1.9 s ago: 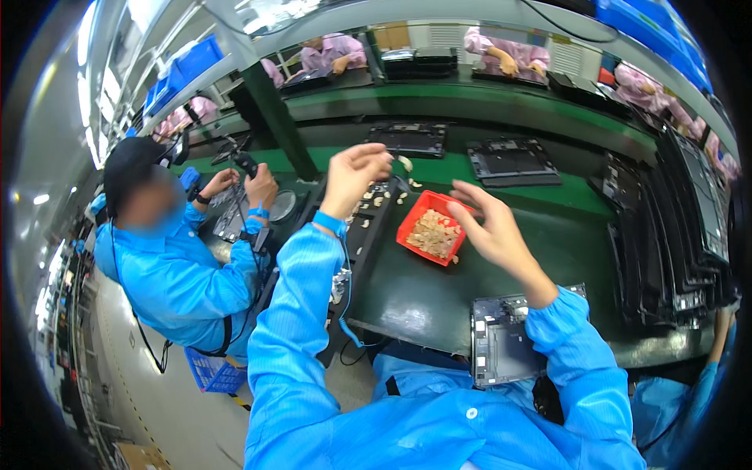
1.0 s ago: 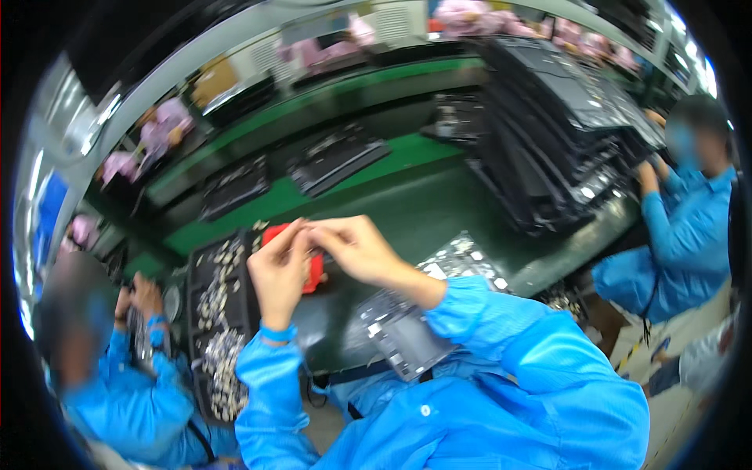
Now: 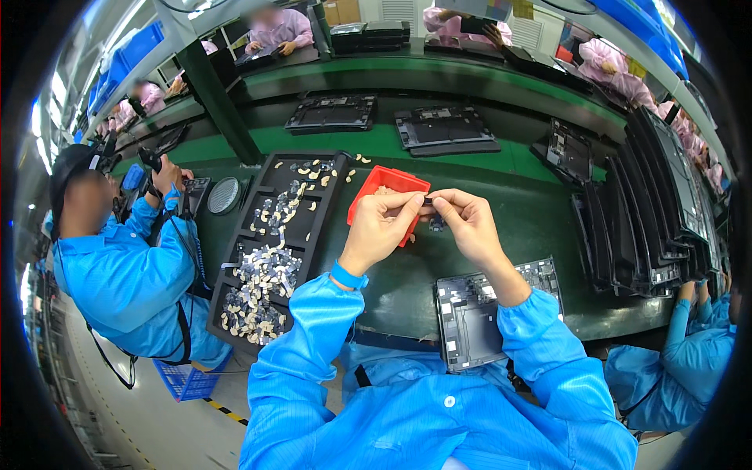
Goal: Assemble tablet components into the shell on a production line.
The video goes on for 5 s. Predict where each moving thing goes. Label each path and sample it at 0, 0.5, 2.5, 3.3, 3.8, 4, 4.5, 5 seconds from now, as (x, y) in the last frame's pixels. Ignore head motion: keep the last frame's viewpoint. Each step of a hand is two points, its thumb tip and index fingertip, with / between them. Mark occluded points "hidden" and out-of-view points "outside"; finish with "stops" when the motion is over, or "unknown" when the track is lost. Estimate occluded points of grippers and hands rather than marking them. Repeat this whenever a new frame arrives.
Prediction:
open tablet shell on foam pad: (444, 129) (444, 129) (444, 129) (444, 129) (404, 121) (433, 125) (512, 214) (511, 228)
small flex cable component: (429, 203) (434, 197) (428, 197) (515, 200) (526, 220) (552, 205) (555, 212) (543, 203)
left hand: (422, 200)/(428, 196) (407, 194)/(402, 182) (396, 185)/(393, 172) (382, 134)/(348, 122) (376, 119)/(363, 128) (395, 116)/(392, 128) (471, 196)/(447, 194) (509, 233)/(526, 206)
right hand: (435, 200)/(423, 198) (438, 208)/(428, 195) (439, 211)/(433, 203) (517, 192)/(511, 186) (527, 213)/(524, 205) (553, 206)/(547, 202) (555, 211)/(552, 215) (546, 201)/(544, 206)

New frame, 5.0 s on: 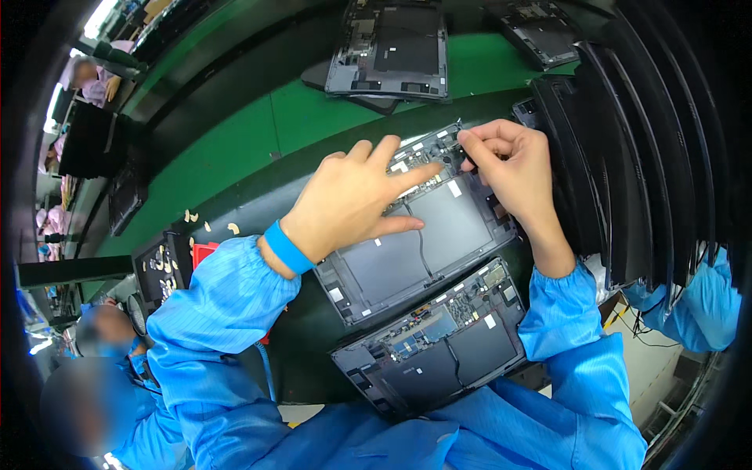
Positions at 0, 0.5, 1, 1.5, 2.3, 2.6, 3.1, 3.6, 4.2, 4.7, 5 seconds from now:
open tablet shell on foam pad: (411, 226) (404, 240) stops
small flex cable component: (459, 142) (442, 177) (437, 179) (436, 178) (438, 180) (436, 180) (435, 179) (433, 182) (431, 185) (430, 185) (431, 179)
left hand: (415, 221)/(430, 165) (407, 228)/(418, 180) (407, 229)/(415, 184) (408, 229)/(414, 184) (409, 230)/(423, 182) (407, 232)/(420, 183) (407, 232)/(420, 185) stops
right hand: (463, 139)/(464, 145) (448, 171)/(450, 175) (445, 174)/(447, 180) (441, 175)/(446, 178) (446, 176)/(447, 179) (443, 177)/(445, 178) (443, 176)/(444, 179) (440, 178)/(443, 180) (435, 181)/(440, 183) (437, 179)/(438, 183) (435, 175)/(444, 175)

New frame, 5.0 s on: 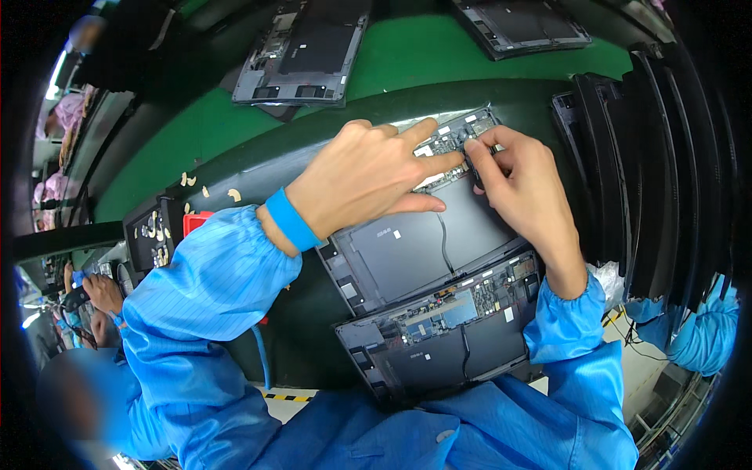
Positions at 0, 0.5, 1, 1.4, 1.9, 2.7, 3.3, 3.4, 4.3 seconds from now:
open tablet shell on foam pad: (423, 219) (423, 219) (423, 219) (423, 219) (425, 207) (401, 180) (129, 146) (105, 187) (105, 187)
open tablet shell on foam pad: (302, 52) (302, 52) (302, 52) (302, 52) (302, 52) (302, 52) (302, 52) (302, 52) (310, 35)
small flex cable component: (468, 154) (499, 157) (507, 166) (507, 170) hidden hidden hidden hidden hidden
left hand: (435, 209)/(448, 160) (494, 191)/(501, 150) (495, 184)/(496, 169) (502, 187)/(497, 173) (513, 266)/(487, 173) (548, 279)/(547, 196) (516, 285)/(523, 245) (515, 281)/(519, 243) (501, 283)/(495, 259)
right hand: (473, 151)/(481, 152) (506, 136)/(501, 126) (521, 105)/(516, 106) (514, 109)/(508, 112) (512, 157)/(521, 155) (551, 81)/(548, 70) (220, 18)/(226, 23) (212, 40)/(212, 39) outside

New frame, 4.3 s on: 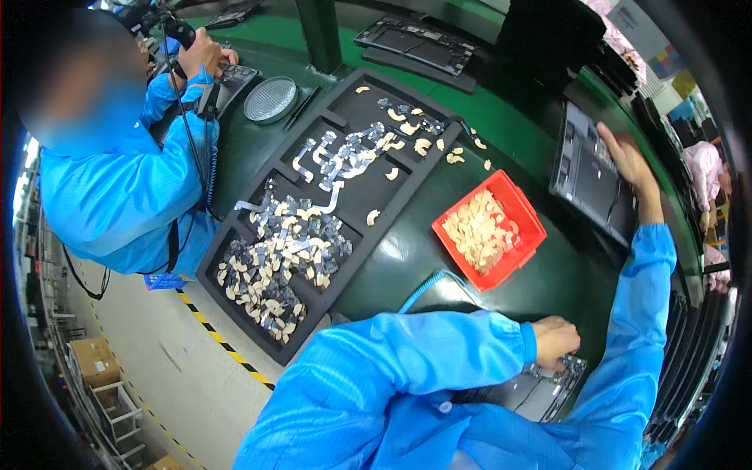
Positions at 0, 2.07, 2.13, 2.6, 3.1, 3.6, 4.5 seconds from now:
open tablet shell on foam pad: (593, 174) (577, 269) stops
small flex cable component: hidden (572, 219) (574, 224) (563, 230) (559, 236) (563, 222) (551, 244)
left hand: (558, 368)/(562, 353) (565, 208)/(567, 184) (566, 213)/(569, 189) (557, 213)/(559, 184) (558, 221)/(562, 207) (549, 204)/(549, 195) (549, 238)/(560, 229)
right hand: (596, 129)/(601, 149) (573, 233)/(573, 200) (575, 236)/(573, 206) (568, 240)/(569, 210) (561, 244)/(561, 219) (567, 236)/(561, 214) (548, 252)/(542, 240)

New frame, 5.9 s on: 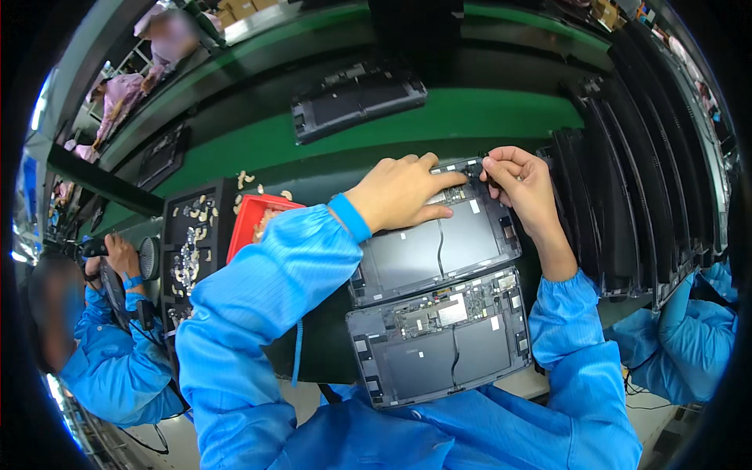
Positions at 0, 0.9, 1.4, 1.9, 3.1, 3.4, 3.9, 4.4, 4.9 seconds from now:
open tablet shell on foam pad: (432, 233) (432, 230) (432, 230) (432, 230) (432, 230) (432, 230) (432, 230) (419, 219) (440, 160)
open tablet shell on foam pad: (441, 337) (441, 337) (441, 337) (441, 337) (441, 337) (441, 337) (441, 337) (441, 337) (453, 321)
small flex cable component: (478, 172) (467, 196) (465, 196) (474, 190) (494, 200) (493, 202) (494, 200) hidden hidden
left hand: (447, 214)/(459, 176) (444, 216)/(449, 191) (443, 214)/(450, 193) (444, 213)/(455, 189) (484, 212)/(487, 201) (484, 212)/(488, 204) (490, 218)/(492, 205) (495, 271)/(481, 204) (505, 270)/(509, 212)
right hand: (487, 158)/(485, 161) (471, 186)/(471, 194) (469, 187)/(470, 194) (480, 184)/(482, 181) (506, 162)/(506, 164) (504, 162)/(503, 165) (496, 167)/(495, 177) (494, 198)/(507, 209) (518, 140)/(515, 141)

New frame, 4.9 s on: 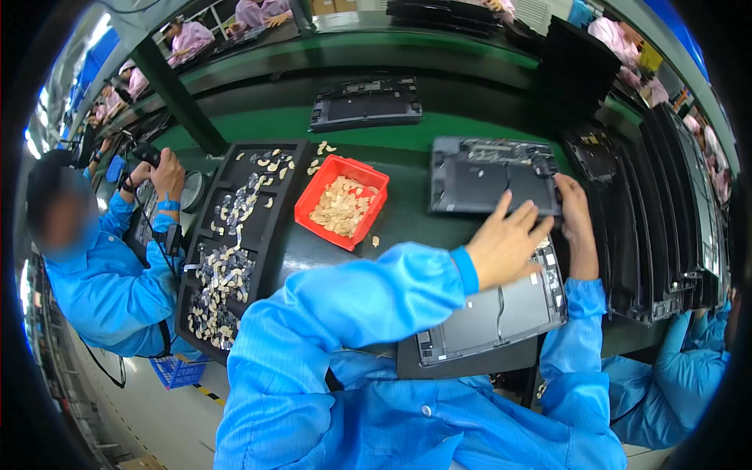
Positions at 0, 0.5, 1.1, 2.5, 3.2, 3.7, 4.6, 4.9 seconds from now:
open tablet shell on foam pad: (493, 176) (467, 107) (433, 102) stops
open tablet shell on foam pad: (367, 103) (367, 103) (359, 86) (456, 172) stops
open tablet shell on foam pad: (491, 305) (477, 289) stops
small flex cable component: hidden hidden hidden (335, 118) (433, 143) (434, 154) (420, 186) (419, 191)
left hand: (538, 268)/(547, 221) (518, 276)/(514, 219) (520, 272)/(516, 231) (324, 105)/(323, 103) (420, 133)/(414, 117) (427, 150)/(424, 137) (413, 187)/(412, 170) (415, 172)/(420, 158)
right hand: (556, 174)/(553, 175) (469, 86)/(480, 86) (399, 62)/(404, 64) (474, 147)/(479, 120) (441, 158)/(421, 144) (442, 157)/(425, 143) (418, 182)/(403, 176) (420, 186)/(406, 181)

